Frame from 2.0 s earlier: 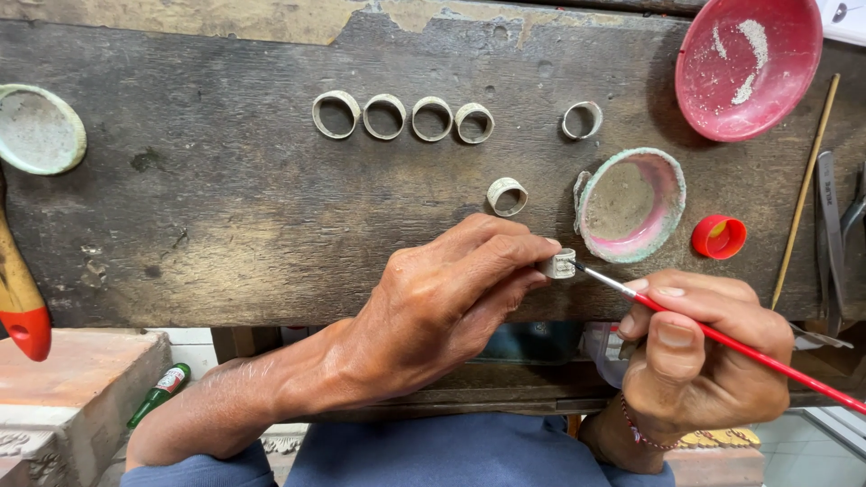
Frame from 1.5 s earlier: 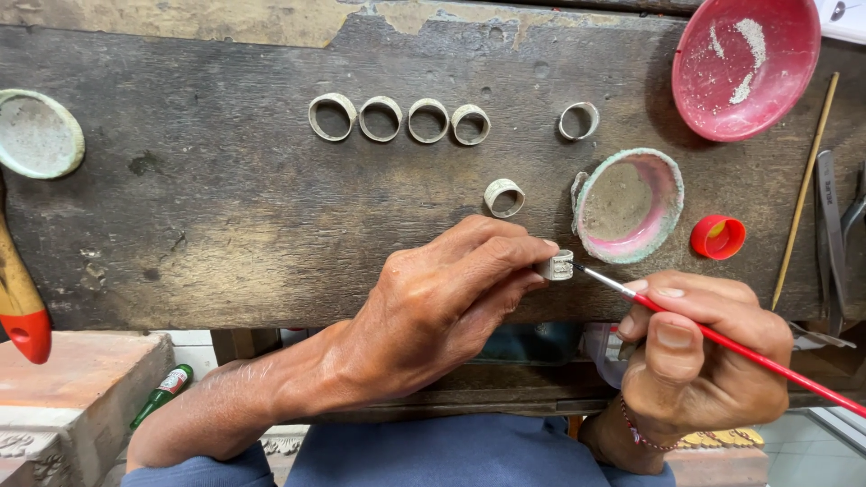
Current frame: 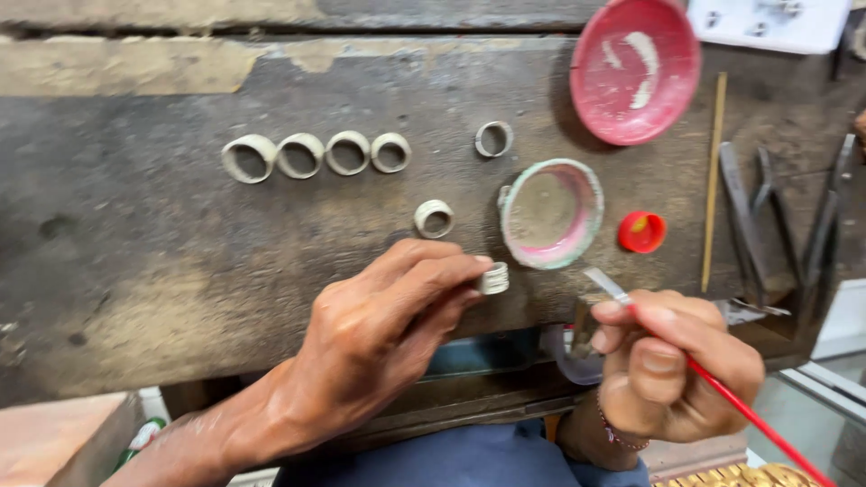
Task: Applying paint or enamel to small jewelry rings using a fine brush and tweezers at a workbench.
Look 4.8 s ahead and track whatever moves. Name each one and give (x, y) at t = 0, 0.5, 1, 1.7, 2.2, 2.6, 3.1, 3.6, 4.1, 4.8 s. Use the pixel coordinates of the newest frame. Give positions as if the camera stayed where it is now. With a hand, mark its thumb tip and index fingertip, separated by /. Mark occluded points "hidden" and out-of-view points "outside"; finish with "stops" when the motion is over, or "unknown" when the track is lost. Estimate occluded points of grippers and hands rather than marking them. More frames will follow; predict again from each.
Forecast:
fine red paintbrush: (704, 375) (724, 303) (726, 291) (653, 370) (607, 365) (601, 362) (602, 359) (604, 357) stops
thin wooden skewer: (713, 181) (713, 181) (729, 175) (674, 378) (656, 379) (652, 379) (651, 377) stops
right hand: (660, 337)/(660, 320) (719, 237)/(740, 237) (739, 236)/(745, 210) (620, 331)/(655, 344) (580, 328)/(583, 322) (576, 329)/(572, 319) (578, 324)/(574, 318) (580, 329)/(578, 318) stops

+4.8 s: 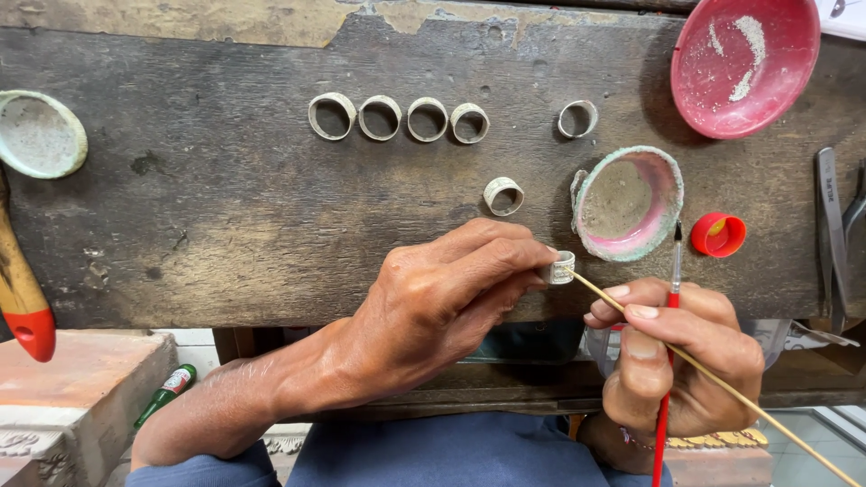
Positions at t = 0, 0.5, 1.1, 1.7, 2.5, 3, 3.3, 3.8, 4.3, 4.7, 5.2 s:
fine red paintbrush: (670, 354) (666, 353) (665, 353) (781, 340) (779, 328) (794, 335) (801, 368) (667, 378) (662, 376) stops
thin wooden skewer: (717, 380) (713, 380) (705, 379) (842, 356) (850, 344) (856, 340) (835, 356) (734, 402) (733, 404) (724, 399) (715, 399)
right hand: (648, 322)/(646, 317) (643, 322)/(642, 318) (640, 323)/(636, 319) (792, 301)/(793, 296) (792, 282)/(797, 276) (807, 296)/(808, 286) (817, 343)/(818, 333) (653, 333)/(654, 321) (647, 337)/(650, 323) (641, 330)/(646, 321) (641, 341)/(648, 329)

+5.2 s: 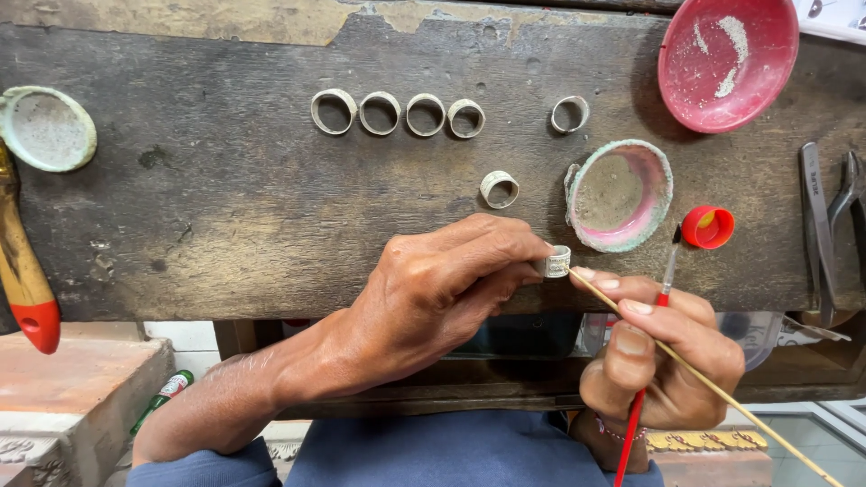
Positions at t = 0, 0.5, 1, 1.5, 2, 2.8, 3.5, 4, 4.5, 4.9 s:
fine red paintbrush: (648, 354) (646, 353) (646, 350) (646, 349) (647, 348) (651, 348) (648, 346) (649, 347) (694, 355) (787, 344)
thin wooden skewer: (704, 379) (698, 378) (697, 375) (695, 374) (694, 373) (694, 372) (689, 370) (690, 372) (730, 369) (832, 274)
right hand: (632, 325)/(640, 314) (631, 328)/(636, 314) (635, 323)/(634, 313) (633, 329)/(638, 314) (635, 332)/(639, 314) (636, 323)/(639, 315) (632, 321)/(638, 315) (633, 324)/(637, 313) (687, 339)/(698, 326) (827, 270)/(841, 241)

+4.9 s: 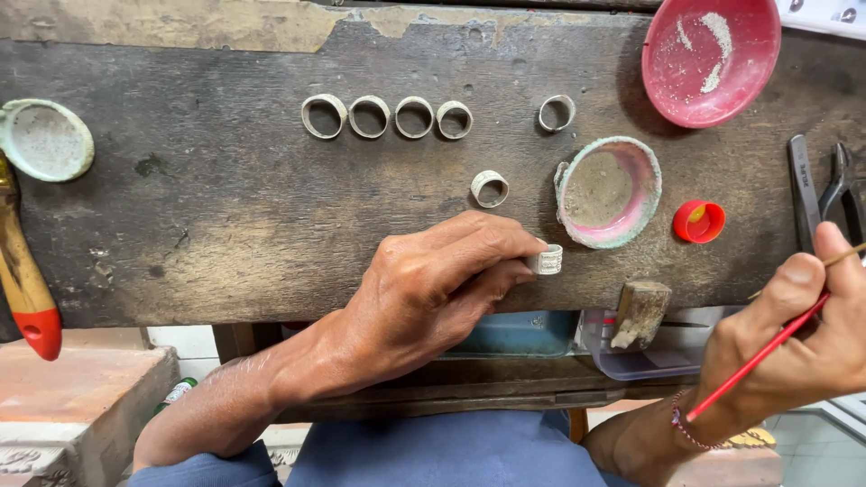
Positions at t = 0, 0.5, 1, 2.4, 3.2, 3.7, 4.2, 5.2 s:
patterned silver ring: (547, 260) (541, 256) (547, 246) (541, 238) (540, 239) (539, 247) stops
fine red paintbrush: (782, 334) (816, 432) (745, 291) (723, 273) (723, 270) (716, 339) (707, 355) (698, 353)
thin wooden skewer: (825, 264) (757, 175) stops
left hand: (522, 267)/(537, 253) (517, 268)/(531, 250) (516, 256)/(535, 239) (516, 252)/(532, 232) (517, 253)/(532, 232) (513, 255)/(530, 241) stops
right hand: (818, 260)/(833, 231) outside/(825, 294) (685, 249)/(694, 246) (655, 230)/(673, 229) (660, 238)/(679, 236) (650, 300)/(670, 295) (629, 301)/(633, 296) (621, 296)/(626, 295)

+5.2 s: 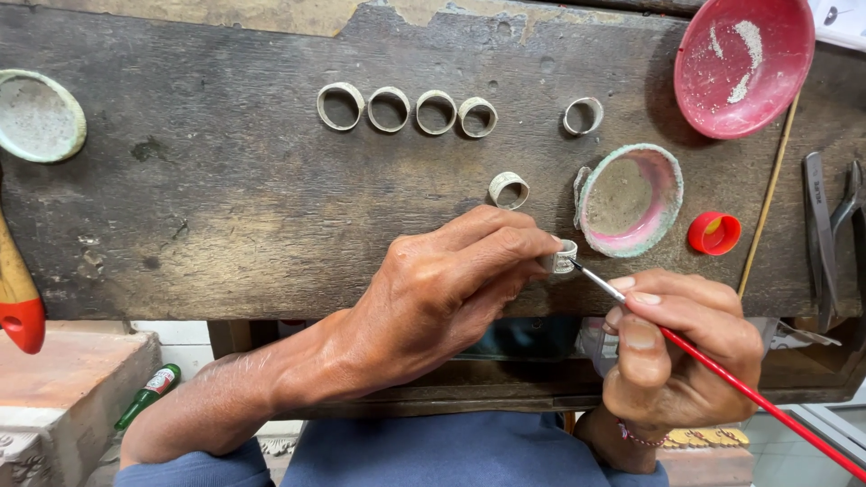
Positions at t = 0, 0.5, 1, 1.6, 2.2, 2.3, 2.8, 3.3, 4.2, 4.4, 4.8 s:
fine red paintbrush: (717, 371) (718, 368) (719, 368) (718, 367) (748, 323) (747, 320) (740, 319) (742, 312) (725, 369) stops
right hand: (639, 308)/(643, 307) (636, 309)/(642, 304) (640, 310)/(643, 305) (640, 309)/(642, 307) (672, 267)/(682, 257) (669, 261)/(680, 255) (657, 251)/(666, 244) (676, 265)/(690, 260) (648, 306)/(654, 307) stops

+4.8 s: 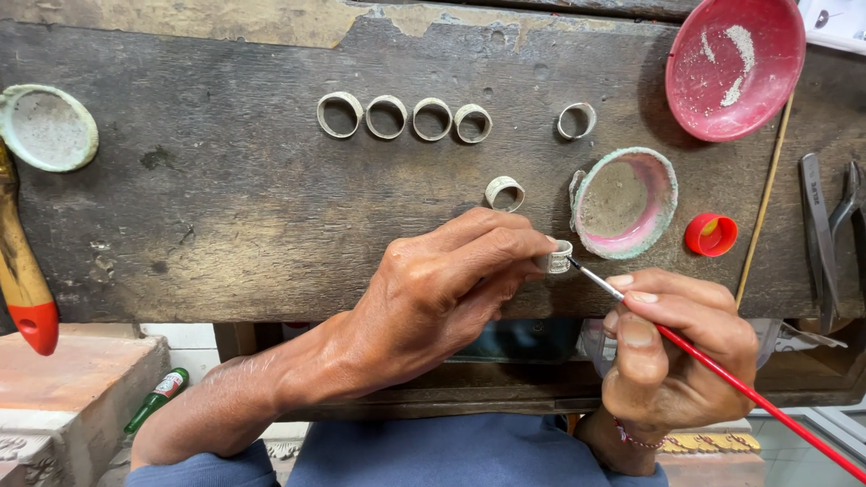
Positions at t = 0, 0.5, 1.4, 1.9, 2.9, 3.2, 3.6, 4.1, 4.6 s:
fine red paintbrush: (717, 369) (718, 366) (720, 364) (744, 330) (735, 317) (736, 336) (722, 362) stops
right hand: (637, 309)/(642, 305) (641, 308)/(645, 302) (646, 307)/(649, 303) (664, 264)/(673, 258) (660, 269)/(681, 260) (673, 298)/(689, 293) (648, 304)/(661, 302) (644, 303)/(648, 301) (641, 303)/(643, 300)

